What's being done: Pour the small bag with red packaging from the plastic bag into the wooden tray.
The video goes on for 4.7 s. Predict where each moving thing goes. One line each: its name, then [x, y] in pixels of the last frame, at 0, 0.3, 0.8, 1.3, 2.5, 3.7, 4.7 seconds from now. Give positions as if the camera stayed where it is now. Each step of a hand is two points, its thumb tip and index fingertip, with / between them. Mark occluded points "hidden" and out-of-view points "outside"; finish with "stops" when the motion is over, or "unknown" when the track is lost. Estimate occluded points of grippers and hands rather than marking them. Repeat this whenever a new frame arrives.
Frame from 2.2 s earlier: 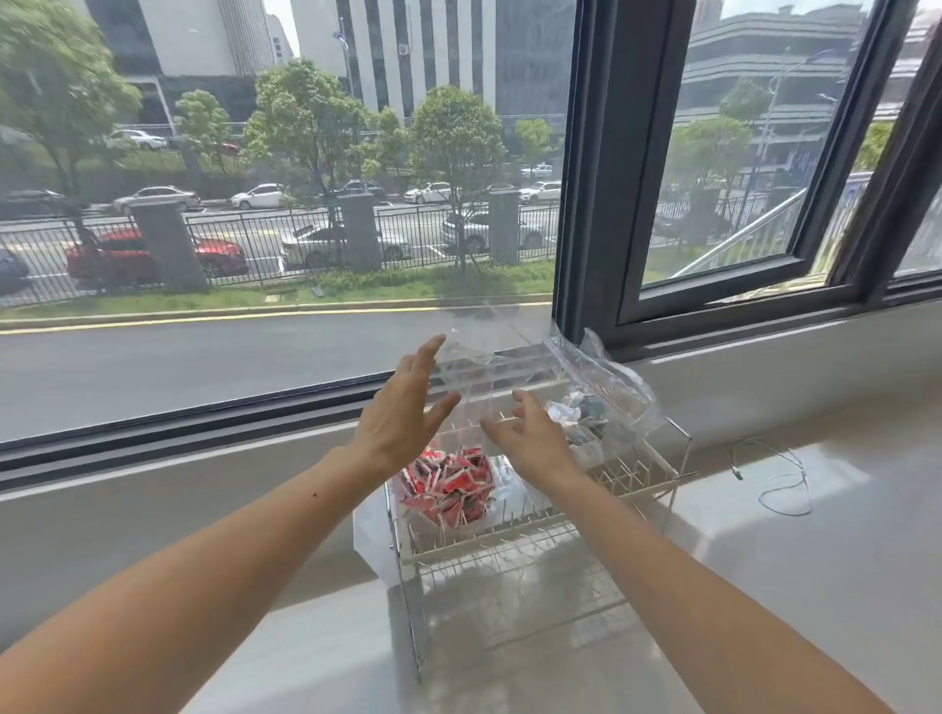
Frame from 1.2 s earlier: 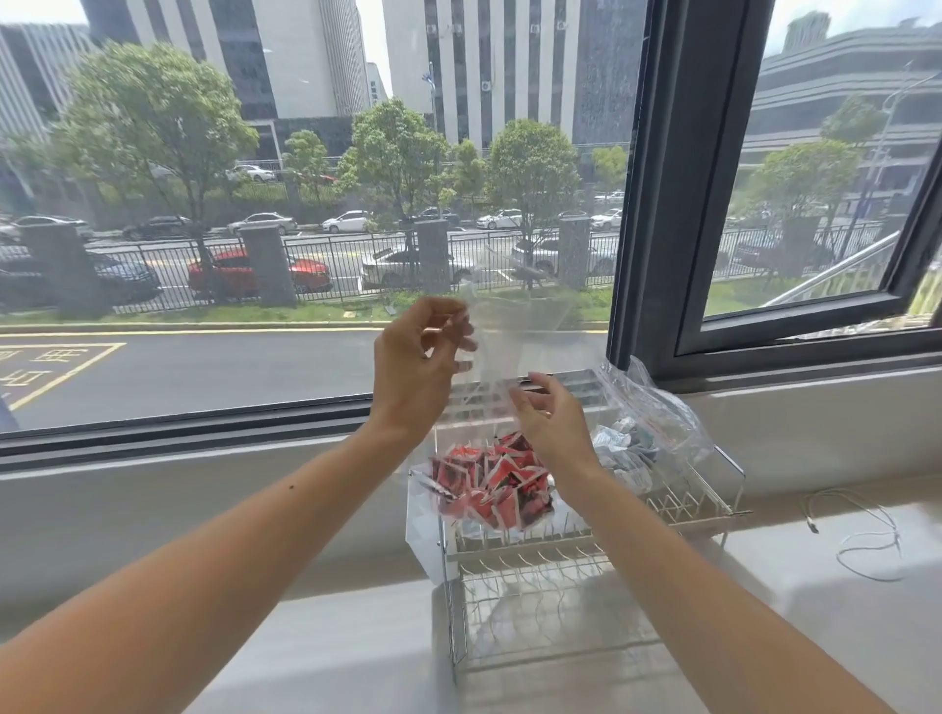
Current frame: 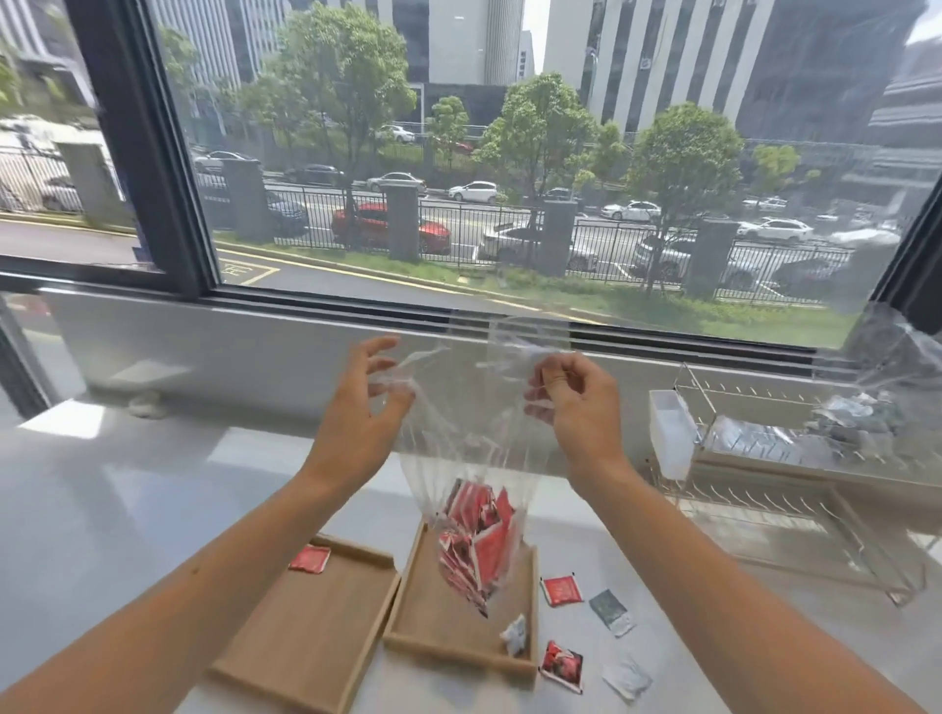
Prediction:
clear plastic bag for red packets: [474, 456] [445, 484] [443, 488] [473, 489] [374, 492] [362, 555] [344, 549]
bunch of red packets: [475, 537] [449, 574] [454, 561] [489, 555] [385, 566] [419, 580] [382, 572]
left hand: [411, 382]/[402, 342] [391, 392]/[407, 374] [444, 385]/[429, 366] [475, 383]/[474, 376] [341, 381]/[350, 389] [240, 483]/[257, 484] [213, 499]/[232, 500]
right hand: [546, 361]/[532, 371] [483, 391]/[471, 400] [469, 405]/[466, 417] [483, 424]/[481, 432] [421, 559]/[391, 567] [480, 548]/[468, 556] [455, 522]/[443, 535]

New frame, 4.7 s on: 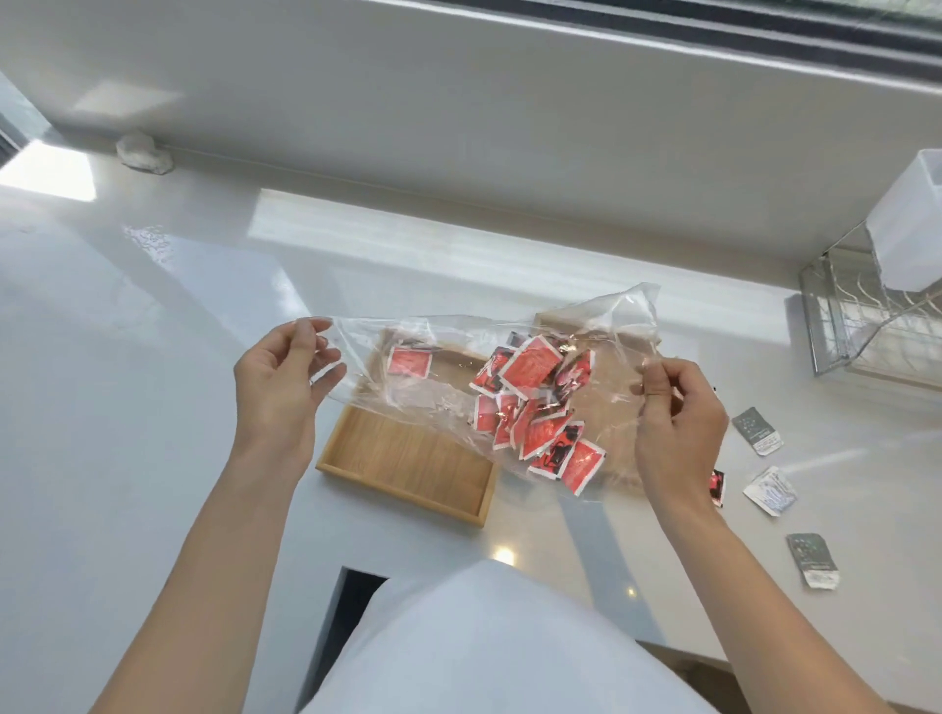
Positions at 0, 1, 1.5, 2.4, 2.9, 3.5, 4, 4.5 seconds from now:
clear plastic bag for red packets: [493, 386] [491, 379] [494, 373] [485, 372] [495, 372] [515, 368] [535, 357] [548, 357]
bunch of red packets: [536, 408] [509, 394] [497, 392] [467, 391] [459, 394] [446, 391] [425, 412] [432, 422]
left hand: [304, 320]/[331, 322] [294, 319]/[319, 320] [301, 321]/[324, 321] [299, 319]/[321, 318] [305, 320]/[328, 318] [317, 311]/[341, 312] [330, 302]/[353, 303] [336, 307]/[360, 304]
right hand: [653, 361]/[635, 376] [658, 342]/[641, 354] [666, 338]/[648, 351] [650, 336]/[632, 346] [668, 336]/[648, 342] [686, 330]/[665, 337] [716, 329]/[693, 336] [728, 329]/[707, 338]

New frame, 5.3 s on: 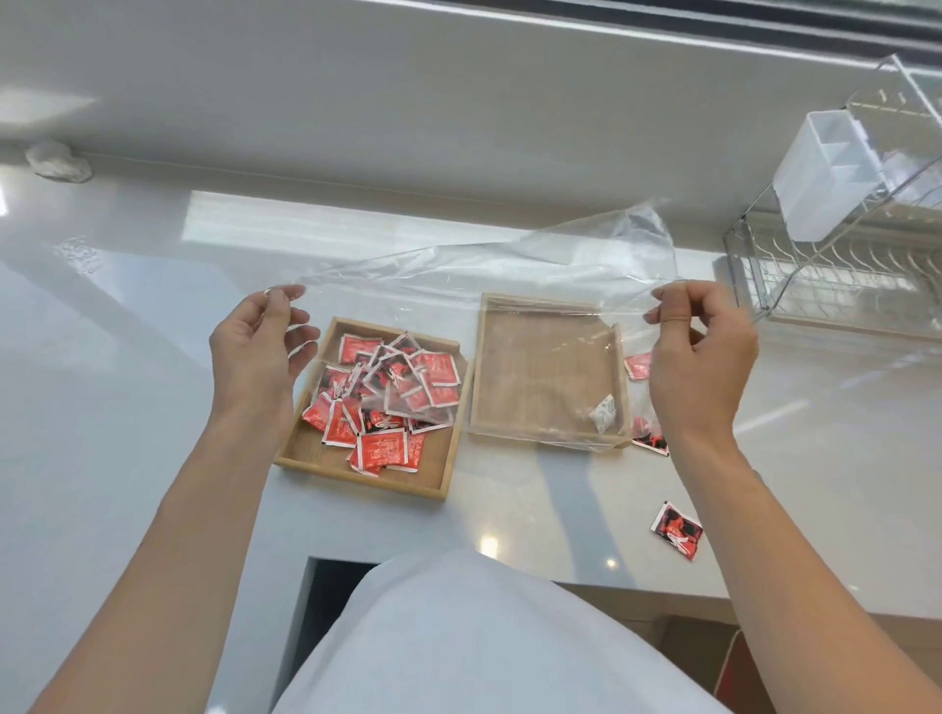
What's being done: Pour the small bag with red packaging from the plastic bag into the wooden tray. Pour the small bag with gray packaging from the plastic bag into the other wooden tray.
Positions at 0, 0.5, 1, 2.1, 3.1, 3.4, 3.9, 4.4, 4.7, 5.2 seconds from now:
clear plastic bag for red packets: [493, 327] [501, 320] [568, 315] [591, 202] [526, 249] stops
left hand: [279, 293]/[306, 289] [299, 300]/[322, 288] [393, 287]/[414, 309] [488, 233]/[485, 240] [487, 235]/[462, 204] [536, 231]/[531, 202] [532, 250]/[524, 214] [541, 241]/[532, 215] [583, 262]/[571, 231] [704, 267]/[682, 232]
right hand: [673, 289]/[652, 296] [676, 304]/[660, 289] [732, 335]/[734, 313] [696, 245]/[696, 228] [605, 229]/[625, 209] [558, 231]/[567, 197] [567, 248]/[570, 225] [578, 245]/[582, 220] [622, 251]/[629, 223] [754, 268]/[765, 235]

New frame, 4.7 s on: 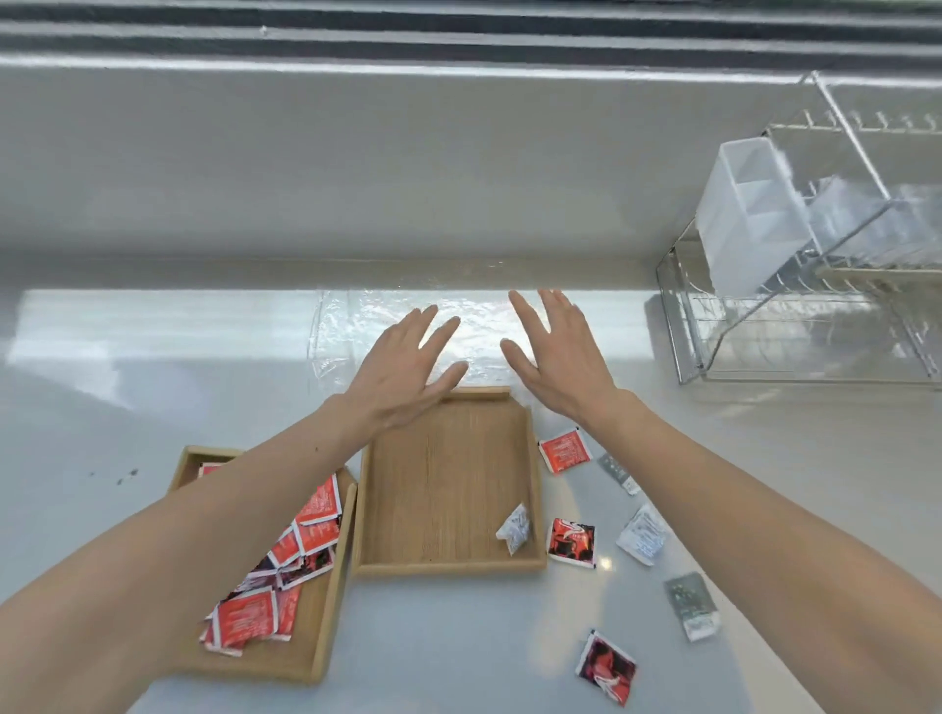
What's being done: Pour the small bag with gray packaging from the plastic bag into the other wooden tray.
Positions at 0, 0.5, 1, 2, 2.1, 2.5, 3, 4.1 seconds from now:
clear plastic bag for gray packets: hidden outside outside outside outside outside outside [893, 444]
bunch of gray packets: hidden outside outside outside outside outside outside [819, 535]
left hand: [463, 366]/[453, 318] [582, 408]/[563, 343] [830, 471]/[802, 358] outside outside outside outside unknown
right hand: [513, 341]/[524, 299] [651, 394]/[668, 336] [903, 451]/outside outside outside outside outside outside

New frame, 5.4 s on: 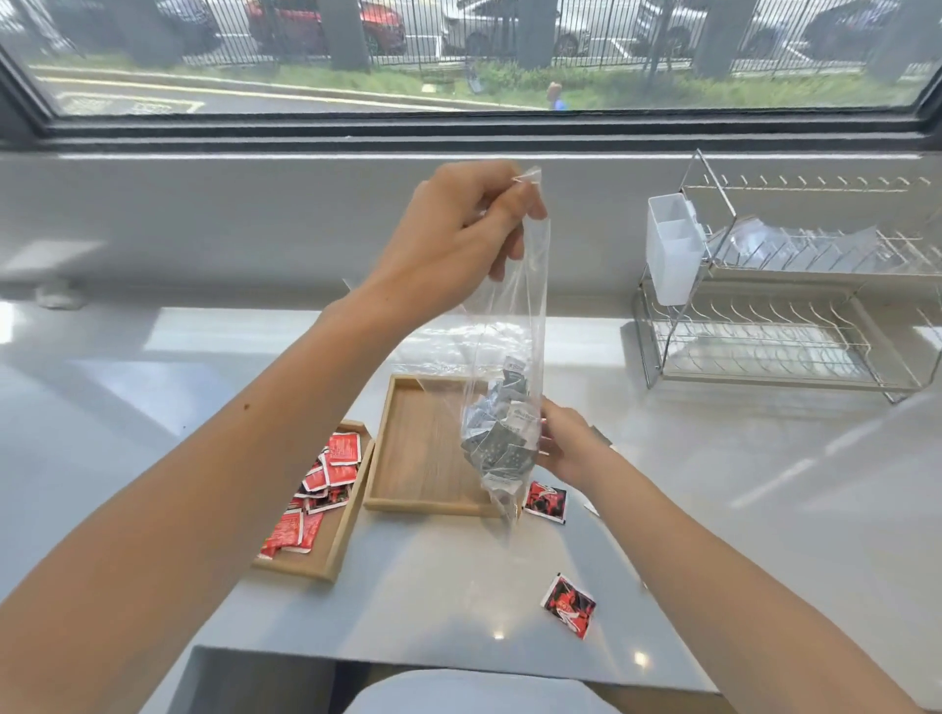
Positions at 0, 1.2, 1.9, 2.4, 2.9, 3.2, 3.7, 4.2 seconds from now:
clear plastic bag for gray packets: [505, 353] [482, 403] [485, 413] [492, 415] [492, 408] [498, 409] [503, 402] [509, 392]
bunch of gray packets: [500, 427] [549, 441] [546, 434] [540, 437] [534, 432] [531, 436] [524, 435] [519, 425]
left hand: [521, 186]/[532, 218] [370, 298]/[390, 306] [356, 326]/[381, 337] [360, 332]/[384, 337] [362, 333]/[383, 332] [364, 336]/[384, 334] [364, 341]/[384, 337] [374, 324]/[395, 320]
right hand: [523, 397]/[510, 411] [614, 405]/[593, 422] [633, 403]/[611, 416] [643, 397]/[618, 406] [655, 388]/[630, 394] [647, 387]/[623, 396] [654, 380]/[629, 388] [661, 378]/[633, 385]

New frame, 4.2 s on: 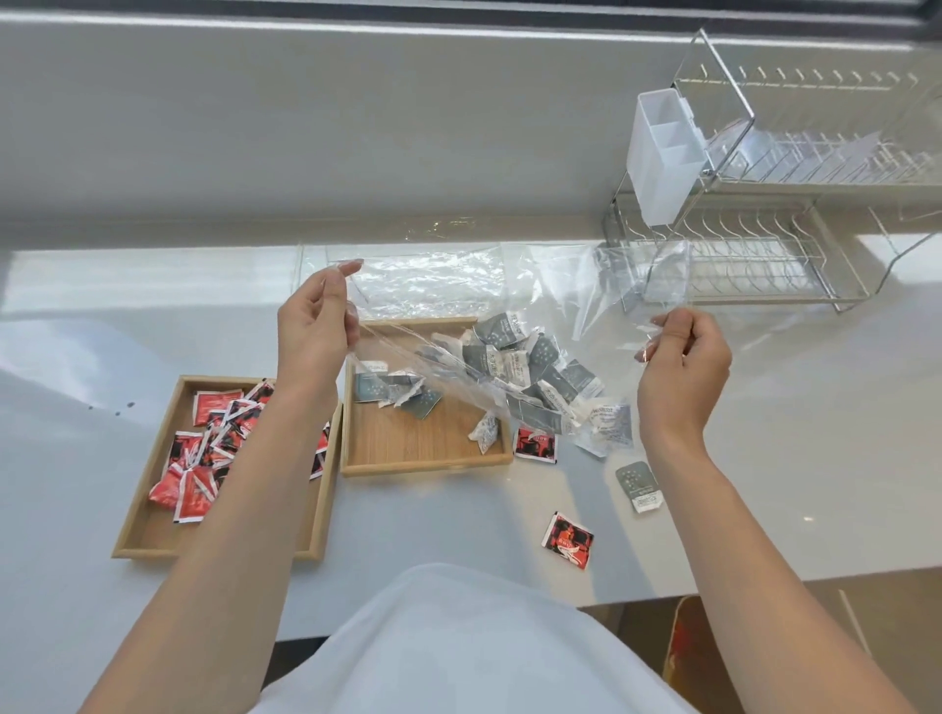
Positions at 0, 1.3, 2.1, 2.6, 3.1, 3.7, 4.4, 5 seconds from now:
clear plastic bag for gray packets: [512, 342] [527, 340] [524, 346] [518, 347] [520, 329] [513, 326] [518, 324] [526, 317]
bunch of gray packets: [523, 375] [494, 384] [462, 395] [457, 395] [444, 393] [424, 392] [410, 395] [407, 396]
left hand: [336, 268]/[363, 261] [346, 263]/[373, 253] [340, 288]/[366, 276] [326, 290]/[352, 279] [323, 292]/[346, 279] [322, 312]/[342, 308] [327, 316]/[336, 315] [328, 313]/[335, 312]
right hand: [685, 315]/[652, 324] [713, 317]/[677, 324] [710, 317]/[676, 328] [700, 316]/[666, 327] [714, 291]/[681, 306] [696, 278]/[670, 294] [701, 272]/[682, 289] [729, 264]/[703, 280]

